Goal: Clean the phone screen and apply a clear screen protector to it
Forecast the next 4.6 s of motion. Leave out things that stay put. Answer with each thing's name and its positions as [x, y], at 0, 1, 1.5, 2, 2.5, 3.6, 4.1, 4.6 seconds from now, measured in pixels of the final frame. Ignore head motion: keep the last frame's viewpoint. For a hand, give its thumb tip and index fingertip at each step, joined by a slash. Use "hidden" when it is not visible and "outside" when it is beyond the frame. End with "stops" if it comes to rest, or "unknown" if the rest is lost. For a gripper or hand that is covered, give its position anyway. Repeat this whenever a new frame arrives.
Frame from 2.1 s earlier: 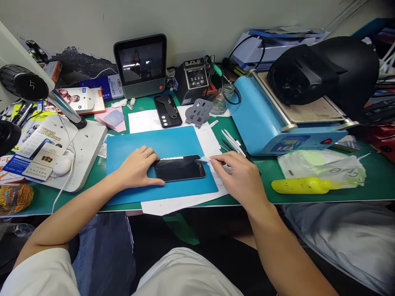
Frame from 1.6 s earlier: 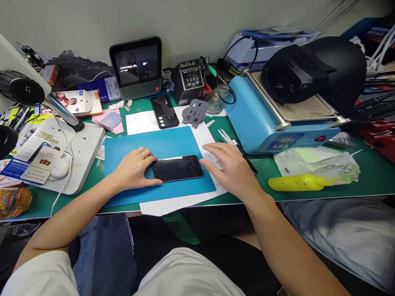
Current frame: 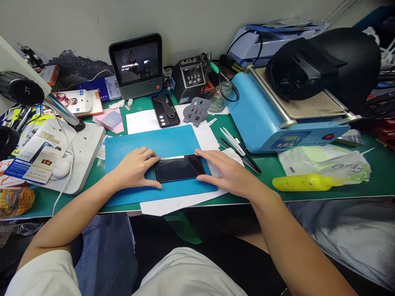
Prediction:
left hand: [163, 190]/[161, 160] [165, 196]/[165, 168] [166, 197]/[166, 170] [162, 174]/[167, 146] [166, 179]/[165, 152] [165, 184]/[161, 155] [163, 182]/[159, 155] [165, 187]/[161, 159]
right hand: [197, 176]/[192, 150] [201, 184]/[196, 155] [202, 176]/[196, 152] [197, 151]/[184, 151] [201, 157]/[191, 137] [195, 174]/[191, 146] [196, 173]/[194, 146] [199, 175]/[196, 150]

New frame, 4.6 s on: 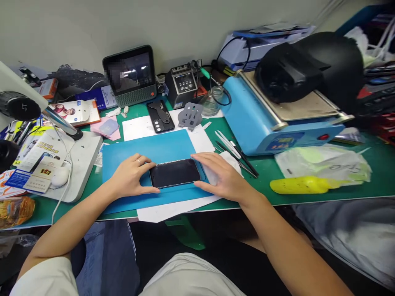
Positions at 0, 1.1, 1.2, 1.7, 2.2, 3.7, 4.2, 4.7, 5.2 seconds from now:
right hand: [194, 180]/[189, 155] [192, 182]/[183, 162] [192, 182]/[183, 162] [192, 181]/[184, 163] [192, 181]/[184, 163] [196, 180]/[188, 158] stops

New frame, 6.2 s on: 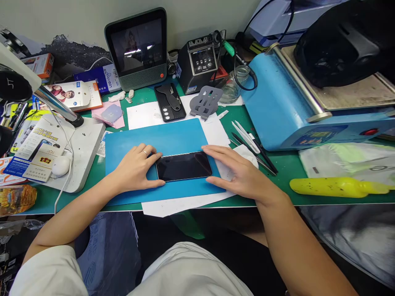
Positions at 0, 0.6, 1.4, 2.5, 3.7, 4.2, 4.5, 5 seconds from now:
white cleaning cloth: [241, 160] [241, 162] [170, 169] [171, 173] [177, 173] [182, 172] [183, 172] [174, 172]
right hand: [205, 175]/[200, 148] [236, 173]/[234, 161] [171, 178]/[164, 175] [168, 182]/[154, 174] [177, 177]/[166, 169] [182, 178]/[169, 170] [181, 179]/[170, 171] [169, 183]/[158, 175]

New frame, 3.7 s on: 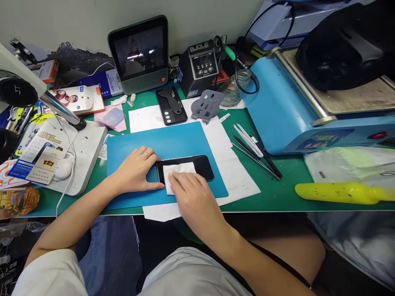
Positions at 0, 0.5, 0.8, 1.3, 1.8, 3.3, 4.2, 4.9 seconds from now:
white cleaning cloth: [180, 176] [185, 176] [185, 176] [176, 176] [192, 177] [195, 169] [204, 173] [200, 164]
right hand: [179, 180]/[168, 172] [184, 181]/[172, 173] [184, 183]/[172, 175] [171, 187]/[160, 178] [192, 187]/[179, 177] [201, 185]/[187, 177] [205, 186]/[191, 176] [202, 174]/[191, 167]

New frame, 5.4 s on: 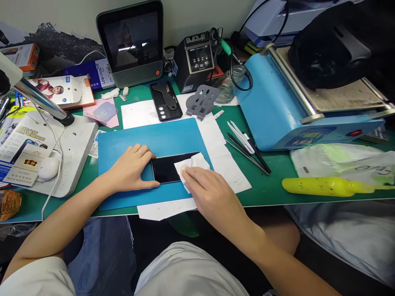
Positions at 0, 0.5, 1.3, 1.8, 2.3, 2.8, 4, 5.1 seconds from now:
white cleaning cloth: [191, 169] [193, 171] [197, 174] [195, 166] [194, 166] [194, 167] [195, 156] [208, 168]
right hand: [190, 177]/[178, 168] [192, 185]/[182, 175] [183, 193]/[182, 175] [183, 187]/[183, 174] [183, 186]/[181, 173] [182, 184]/[180, 173] [183, 176]/[188, 157] [208, 188]/[199, 174]

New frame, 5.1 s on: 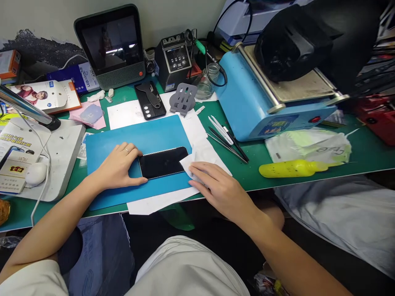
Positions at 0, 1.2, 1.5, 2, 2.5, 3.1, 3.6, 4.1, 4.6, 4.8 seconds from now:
white cleaning cloth: [193, 163] [173, 163] [155, 164] [169, 159] [157, 137] stops
right hand: [192, 181]/[183, 169] [165, 190]/[161, 170] [144, 196]/[140, 172] [172, 165]/[163, 164] [187, 143]/[176, 137] [186, 150]/[180, 152] [183, 145]/[182, 152] [184, 143]/[184, 155] [184, 140]/[187, 152] [181, 140]/[186, 152]

